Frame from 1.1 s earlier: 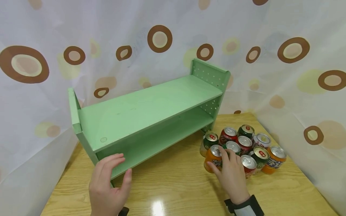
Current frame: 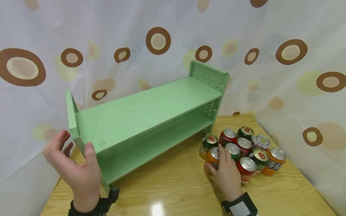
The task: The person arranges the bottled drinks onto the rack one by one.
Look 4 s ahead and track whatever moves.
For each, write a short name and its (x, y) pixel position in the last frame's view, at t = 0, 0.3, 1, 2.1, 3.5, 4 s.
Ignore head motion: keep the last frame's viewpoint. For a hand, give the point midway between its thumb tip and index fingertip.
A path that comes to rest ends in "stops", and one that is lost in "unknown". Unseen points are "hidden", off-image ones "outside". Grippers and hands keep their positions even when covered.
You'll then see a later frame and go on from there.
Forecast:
orange Fanta can: (212, 160) (212, 160) (212, 162) (212, 160) (195, 109) (186, 97)
right hand: (215, 153) (215, 152) (215, 157) (214, 152) (193, 99) (185, 87)

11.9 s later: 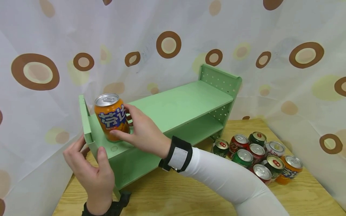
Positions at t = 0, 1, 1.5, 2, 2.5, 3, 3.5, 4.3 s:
right hand: (122, 119) (156, 109) (195, 103) (224, 106) (232, 120) (237, 139) (246, 152) (251, 163)

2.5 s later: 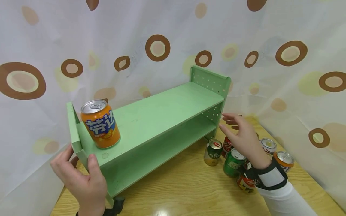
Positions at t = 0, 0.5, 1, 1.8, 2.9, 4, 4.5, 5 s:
red Coca-Cola can: (247, 179) (247, 179) (247, 179) (248, 177) (248, 177) (257, 164) (254, 137) (247, 119)
right hand: (223, 120) (229, 138) (239, 150) (245, 161) (248, 168) (258, 152) (256, 126) (248, 107)

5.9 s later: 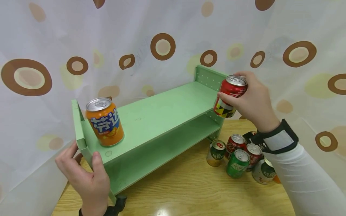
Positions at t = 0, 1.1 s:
red Coca-Cola can: (230, 97) (199, 95)
right hand: (229, 86) (199, 84)

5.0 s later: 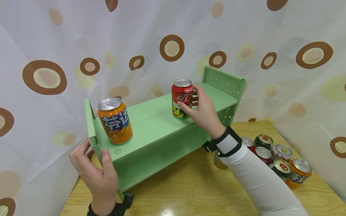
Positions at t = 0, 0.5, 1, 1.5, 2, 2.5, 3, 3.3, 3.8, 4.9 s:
red Coca-Cola can: (182, 99) (173, 102) (167, 104) (161, 106) (157, 108) (154, 108) stops
right hand: (188, 95) (180, 98) (174, 101) (168, 102) (165, 104) (161, 105) (161, 106) (161, 106) (183, 108) (221, 136)

